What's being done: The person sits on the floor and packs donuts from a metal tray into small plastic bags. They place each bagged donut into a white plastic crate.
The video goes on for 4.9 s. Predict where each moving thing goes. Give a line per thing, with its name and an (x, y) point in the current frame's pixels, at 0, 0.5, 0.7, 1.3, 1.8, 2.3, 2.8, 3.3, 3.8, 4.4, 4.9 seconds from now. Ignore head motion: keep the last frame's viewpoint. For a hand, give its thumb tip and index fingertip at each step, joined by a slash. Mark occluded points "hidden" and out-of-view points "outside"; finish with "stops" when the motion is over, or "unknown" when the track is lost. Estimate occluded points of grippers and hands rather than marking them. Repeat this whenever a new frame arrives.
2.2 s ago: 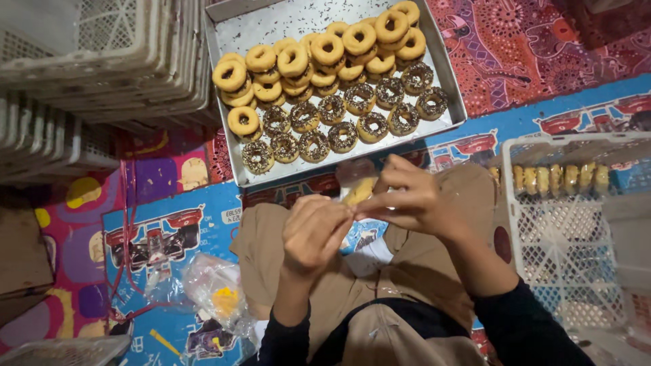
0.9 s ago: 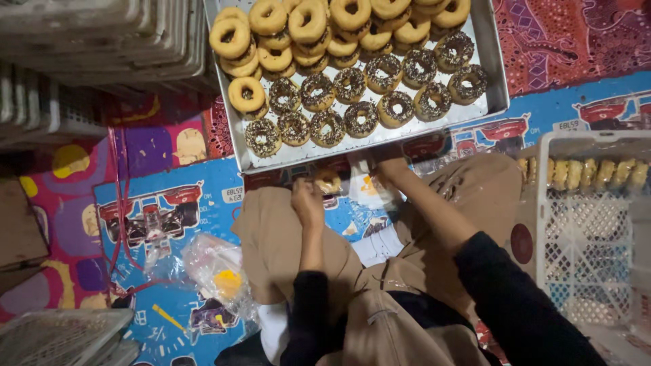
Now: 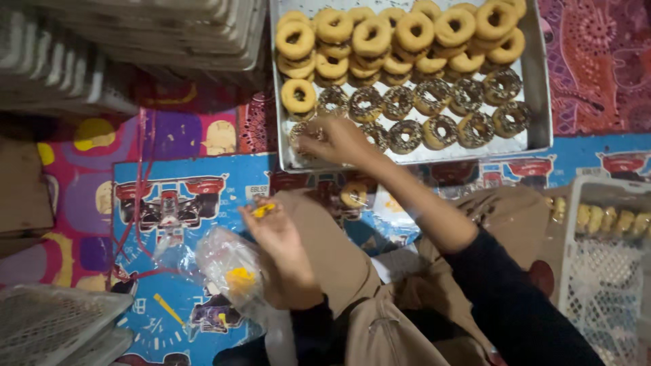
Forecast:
chocolate sprinkle donut: (298, 96) (338, 137) (338, 209) (406, 273) (437, 249) (339, 231) (323, 239) (358, 201) stops
chocolate sprinkle donut: (439, 132) (439, 132) (439, 132) (439, 132) (439, 132) (439, 132) (439, 132) (439, 132) (439, 132) (439, 132) (399, 201)
small clear bag with yellow logo: (264, 210) (268, 185) (310, 190) (407, 274) (433, 245) (338, 227) (321, 236) (340, 207) hidden hidden hidden
small clear bag with yellow logo: hidden hidden hidden hidden hidden hidden (401, 201) (387, 195) (382, 190) (343, 192) (330, 180)
left hand: (243, 205)/(257, 204) (247, 193)/(268, 170) (283, 190)/(298, 176) (378, 227)/(384, 212) (417, 264)/(416, 259) (319, 199)/(316, 200) (298, 214)/(296, 216) (325, 209)/(319, 212) (389, 188)/(382, 182) (323, 178)/(329, 174) (307, 172)/(322, 163)
right hand: (306, 155)/(308, 143) (337, 156)/(349, 122) (344, 230)/(358, 198) (408, 253)/(403, 242) (412, 256)/(415, 251) (361, 210)/(357, 197) (332, 215)/(332, 213) (377, 199)/(378, 191) (396, 197)/(395, 192) (420, 172)/(441, 142) (415, 216)/(423, 178)

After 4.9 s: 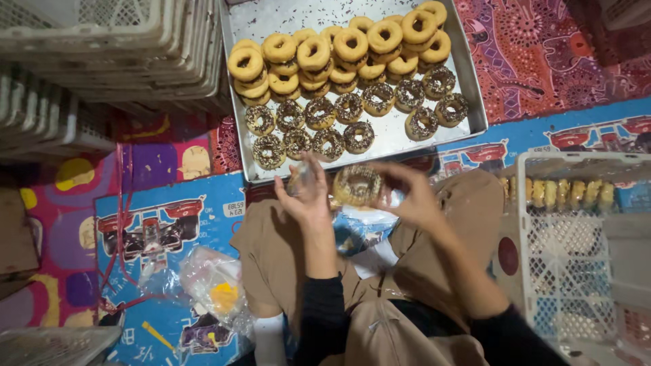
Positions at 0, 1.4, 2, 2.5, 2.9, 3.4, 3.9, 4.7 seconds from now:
chocolate sprinkle donut: (327, 193) (327, 193) (326, 198) (325, 201) (325, 204) (337, 246) (531, 211) (544, 231)
chocolate sprinkle donut: (327, 196) (327, 196) (326, 198) (326, 200) (326, 200) (333, 236) (539, 208) (542, 221)
chocolate sprinkle donut: (357, 186) (360, 217) (308, 213) (331, 198) (327, 195) (330, 225) (548, 204) (540, 212)
small clear bag with yellow logo: (299, 181) (361, 214) (308, 213) (332, 197) hidden hidden hidden hidden
left hand: (277, 177)/(291, 167) (350, 242)/(352, 234) (290, 220)/(287, 223) (322, 195)/(311, 196) (322, 191)/(316, 195) (344, 252)/(315, 215) (391, 233)/(382, 202) (344, 239)/(343, 228)
right hand: (372, 197)/(375, 164) (362, 239)/(369, 236) (324, 217)/(321, 220) (338, 201)/(346, 204) (322, 199)/(337, 190) (331, 258)/(333, 213) (523, 211)/(558, 200) (375, 191)/(374, 183)

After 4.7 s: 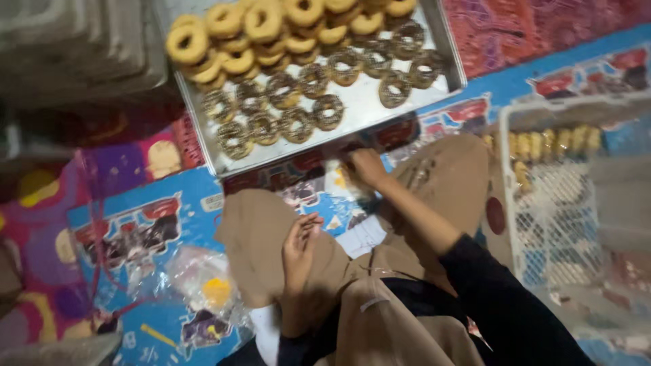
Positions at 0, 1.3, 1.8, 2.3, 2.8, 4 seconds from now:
chocolate sprinkle donut: (327, 112) (327, 112) (313, 178) (293, 182) (314, 225) (285, 199)
small clear bag with yellow logo: (344, 177) (261, 179) (254, 172) (292, 182) (318, 213) (285, 199)
left hand: (317, 230)/(316, 217) (233, 173)/(244, 167) (225, 176)/(238, 164) (279, 189)/(259, 171) (325, 249)/(317, 249) (273, 206)/(268, 209)
right hand: (348, 169)/(347, 160) (321, 146)/(336, 115) (316, 193)/(321, 154) (303, 196)/(298, 180) (337, 239)/(329, 227) (341, 170)/(345, 165)

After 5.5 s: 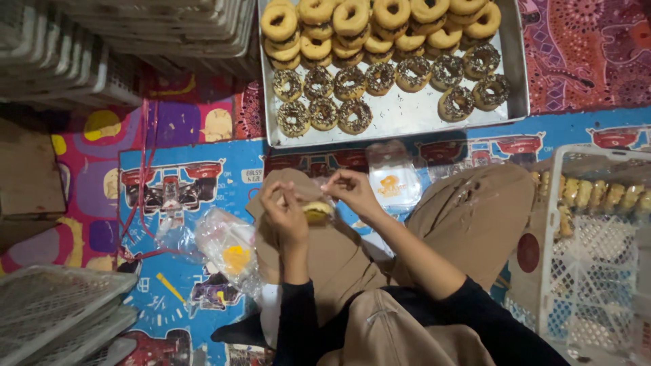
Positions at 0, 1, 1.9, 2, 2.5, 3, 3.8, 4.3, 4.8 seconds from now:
chocolate sprinkle donut: (317, 211) (297, 226) (349, 173) stops
chocolate sprinkle donut: (354, 116) (354, 116) (354, 116) (354, 116) (354, 116) (370, 163) (363, 170) (391, 195) (354, 204)
small clear bag with yellow logo: (316, 207) (297, 226) (347, 171) (347, 171) (347, 171) hidden hidden hidden hidden
small clear bag with yellow logo: (389, 185) hidden (394, 174) (411, 169) (276, 172) (304, 158) (363, 174) (397, 190) (359, 206)
left hand: (291, 189)/(280, 188) (323, 233)/(294, 204) (396, 171)/(396, 169) (414, 195)/(421, 185) (264, 172)/(271, 165) (287, 157)/(298, 146) (342, 173)/(336, 149) (383, 224)/(380, 219) (348, 240)/(353, 225)
right hand: (324, 189)/(328, 190) (373, 199)/(373, 192) (398, 186)/(398, 180) (406, 196)/(407, 182) (348, 143)/(377, 120) (378, 177)/(387, 153) (370, 186)/(372, 172) (397, 223)/(392, 211) (430, 197)/(430, 190)

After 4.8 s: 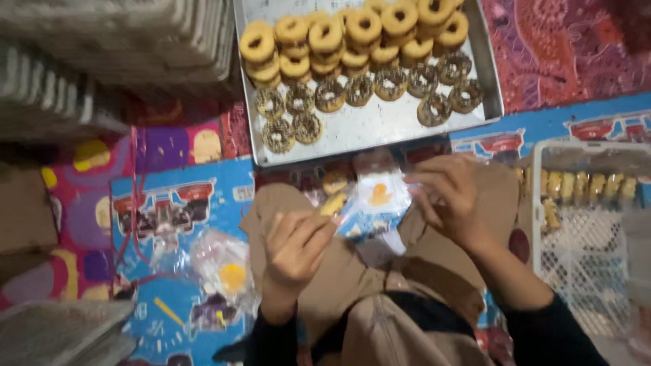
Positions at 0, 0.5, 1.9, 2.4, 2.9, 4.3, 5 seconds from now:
chocolate sprinkle donut: (334, 204) (343, 200) (329, 170) stops
chocolate sprinkle donut: (306, 127) (306, 127) (306, 127) (306, 127) (306, 127) (399, 233) (328, 217)
small clear bag with yellow logo: (336, 204) (343, 200) (327, 170) (327, 170) hidden hidden hidden
small clear bag with yellow logo: (379, 193) (379, 193) (374, 190) (388, 147) (275, 173) (407, 233) (335, 215)
left hand: (329, 237)/(332, 222) (335, 222)/(337, 210) (341, 195)/(325, 193) (398, 187)/(405, 173) (270, 173)/(267, 161) (372, 195)/(365, 188) (306, 193)/(310, 186)
right hand: (404, 191)/(402, 184) (392, 205)/(381, 193) (373, 178)/(370, 162) (397, 195)/(389, 176) (307, 190)/(299, 168) (397, 201)/(389, 185) (411, 201)/(407, 179)

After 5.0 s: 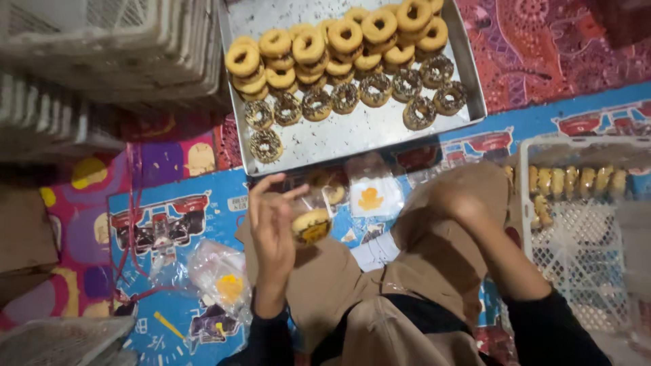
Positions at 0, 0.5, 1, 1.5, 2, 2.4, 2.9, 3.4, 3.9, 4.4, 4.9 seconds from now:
chocolate sprinkle donut: (334, 192) (334, 192) (330, 197) (327, 198) (329, 254) (504, 205) (570, 211) (575, 208) stops
chocolate sprinkle donut: (319, 179) (319, 179) (318, 186) (321, 188) (324, 240) (508, 194) (581, 212) (579, 205) hidden hidden hidden
chocolate sprinkle donut: (311, 226) (308, 233) (314, 195) (319, 197) (316, 235) (505, 188) (589, 215) hidden hidden hidden hidden
small clear bag with yellow logo: (370, 198) (370, 198) (370, 198) (370, 198) (370, 198) (370, 198) (370, 198) (370, 198) (373, 199) (375, 193) (238, 216)
left hand: (288, 204)/(292, 197) (291, 234)/(288, 236) (308, 187)/(294, 187) (321, 191)/(311, 196) (330, 261)/(298, 231) (403, 263)/(371, 212) (387, 232)/(381, 201) (357, 228)/(360, 205) (347, 236)/(345, 224) (378, 194)/(371, 190) (217, 211)/(224, 206)
right hand: (397, 207)/(392, 185) (324, 232)/(325, 238) (313, 184)/(316, 163) (327, 191)/(328, 176) (325, 268)/(313, 225) (490, 212)/(497, 191) (564, 203)/(611, 208) (505, 223)/(498, 230) (381, 193)/(385, 187) (384, 214)/(380, 210) (276, 178)/(286, 154)

